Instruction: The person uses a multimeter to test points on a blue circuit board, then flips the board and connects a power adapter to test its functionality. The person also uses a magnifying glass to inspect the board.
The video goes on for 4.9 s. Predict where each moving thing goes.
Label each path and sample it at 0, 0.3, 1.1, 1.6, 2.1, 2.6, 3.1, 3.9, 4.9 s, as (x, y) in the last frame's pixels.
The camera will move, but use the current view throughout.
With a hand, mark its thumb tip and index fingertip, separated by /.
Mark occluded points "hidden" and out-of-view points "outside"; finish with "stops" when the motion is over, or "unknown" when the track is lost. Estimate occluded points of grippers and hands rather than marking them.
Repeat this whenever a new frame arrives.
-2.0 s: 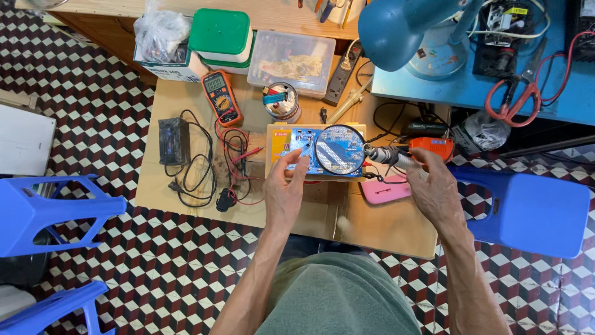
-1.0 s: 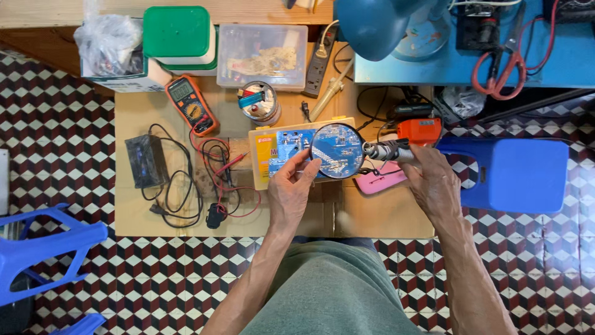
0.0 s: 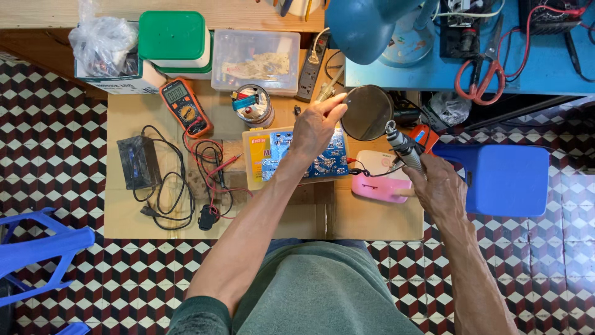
magnifying glass on gooseneck stand: (366, 113) (368, 111) (407, 100) stops
red and black alligator clip leads: (354, 167) (354, 167) (354, 167) (357, 167) (363, 169) (361, 171) (357, 172) (367, 165) (349, 150)
left hand: (343, 106)/(344, 95) (310, 91)/(304, 74) (293, 208)/(301, 215) (311, 214)/(314, 215) (270, 200)/(261, 192) (273, 190)/(266, 160) (268, 192)/(265, 163) (274, 194)/(264, 170) (271, 142)/(260, 166)
right hand: (406, 169)/(419, 165) (406, 169)/(422, 164) (424, 181)/(431, 180) (360, 180)/(361, 165) (363, 183)/(364, 169) (361, 186)/(362, 172) (359, 186)/(358, 173) (369, 177)/(370, 163) (358, 141)/(357, 143)

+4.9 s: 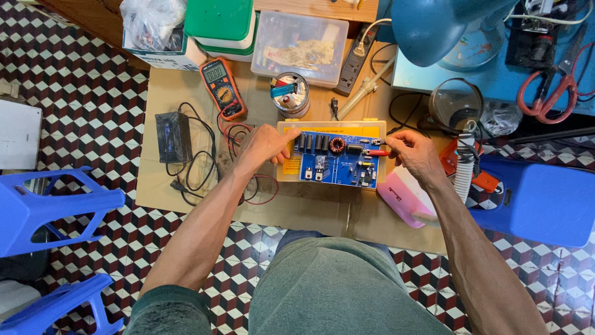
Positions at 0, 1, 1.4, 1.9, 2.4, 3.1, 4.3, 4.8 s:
blue desk lamp: (434, 24) (434, 24) (434, 24) (434, 24) (434, 24) (434, 24) (463, 27) (464, 41)
red and black alligator clip leads: (377, 147) (381, 150) (381, 150) (382, 150) (382, 151) (380, 131) (381, 142) (381, 142)
left hand: (299, 132)/(284, 154) (302, 155)/(302, 137) unknown
right hand: (390, 140)/(388, 142) (391, 163)/(393, 154) (389, 163)/(391, 153) (388, 162)/(390, 153) (387, 162)/(388, 152) (387, 142)/(393, 130) (447, 84)/(448, 78) (448, 83)/(448, 72)

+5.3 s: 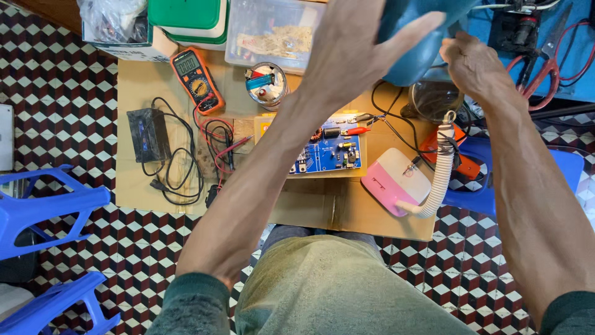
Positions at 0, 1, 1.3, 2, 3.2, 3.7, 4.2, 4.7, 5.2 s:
blue desk lamp: (418, 42) (389, 55) stops
small black headlamp flashlight: hidden hidden hidden hidden (213, 215) (213, 215) (213, 216) (200, 249) (344, 223)
left hand: (405, 31)/outside (328, 159)/(331, 166) (314, 175)/(315, 171) (377, 163)/(384, 171) (370, 172)/(371, 166) (273, 227)/(282, 217) (233, 222)/(207, 219) (198, 238)/(197, 252) (337, 232)/(320, 213)
right hand: (448, 45)/(447, 50) (498, 24)/outside outside (492, 24)/outside outside unknown

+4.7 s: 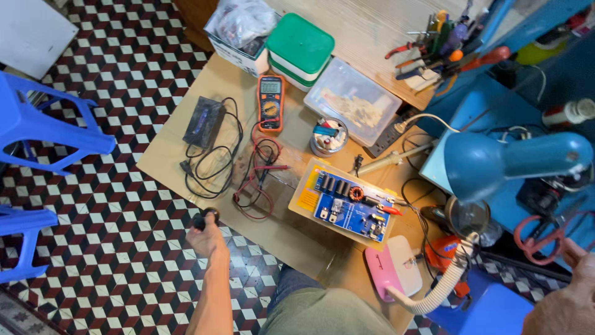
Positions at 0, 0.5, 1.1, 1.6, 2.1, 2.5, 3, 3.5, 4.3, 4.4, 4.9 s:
small black headlamp flashlight: (205, 220) (392, 259) (466, 309) (453, 293) (452, 261) (445, 258) (422, 267) (423, 279) (422, 282) (424, 285) (410, 297)
left hand: (211, 209)/(198, 222) (383, 266)/(367, 242) (447, 325)/(439, 308) (392, 266)/(393, 252) (410, 218)/(426, 208) (407, 218)/(418, 209) (378, 212)/(386, 219) (368, 225)/(376, 213) (362, 234)/(372, 218) (363, 236)/(372, 220) (362, 288)/(366, 279)
right hand: (558, 255)/(551, 244) (402, 281)/(395, 256) (461, 314)/(453, 292) (434, 289)/(463, 279) (436, 257)/(463, 249) (428, 251)/(456, 242) (396, 266)/(433, 253) (397, 273)/(437, 265) (399, 277)/(438, 268) (402, 278)/(442, 271) (387, 292)/(425, 282)

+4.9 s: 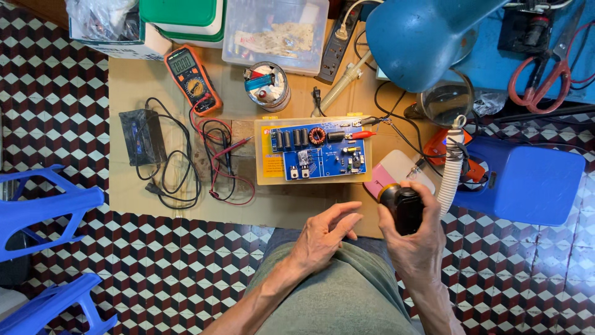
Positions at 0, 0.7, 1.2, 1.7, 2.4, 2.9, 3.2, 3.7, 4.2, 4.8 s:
small black headlamp flashlight: (403, 207) (235, 213) (208, 204) (206, 203) (215, 209) stops
black power plug with cord: (317, 96) (317, 96) (317, 96) (317, 96) (317, 96) (310, 95) (308, 117) (315, 96) (315, 60) (321, 60)
left hand: (352, 219)/(358, 207) (243, 209)/(241, 212) (220, 205)/(195, 198) (215, 202)/(194, 205) (220, 258)/(217, 247) (304, 91)/(307, 92) (306, 108)/(309, 109) (307, 97)/(311, 96) (316, 61)/(319, 57) (316, 59)/(323, 56)
right hand: (378, 212)/(412, 184) (307, 237)/(295, 213) (430, 195)/(427, 180) (493, 184)/(486, 177) (518, 174)/(487, 178) (467, 192)/(445, 188) (455, 239)/(434, 239) (421, 228)/(420, 213) (322, 134)/(328, 118) (363, 157)/(366, 144)

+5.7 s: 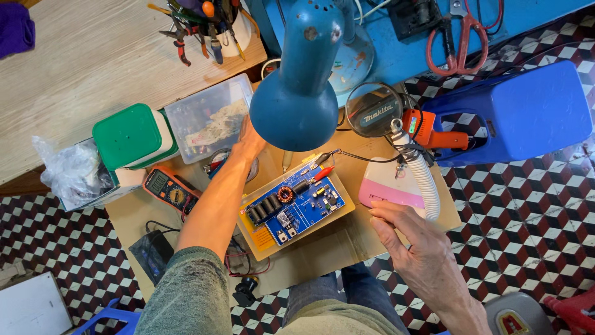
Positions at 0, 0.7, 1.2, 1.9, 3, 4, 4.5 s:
left hand: (272, 118)/(275, 118) (281, 116)/(278, 119) (282, 117)/(277, 120) (279, 125)/(278, 116) (183, 234)/(174, 224) (274, 276)/(276, 263) (263, 266)/(268, 253)
right hand: (377, 224)/(375, 211) (377, 215)/(375, 202) (384, 213)/(383, 199) (386, 214)/(384, 202) (375, 222)/(371, 208) (379, 252)/(376, 243) (369, 264)/(366, 255)

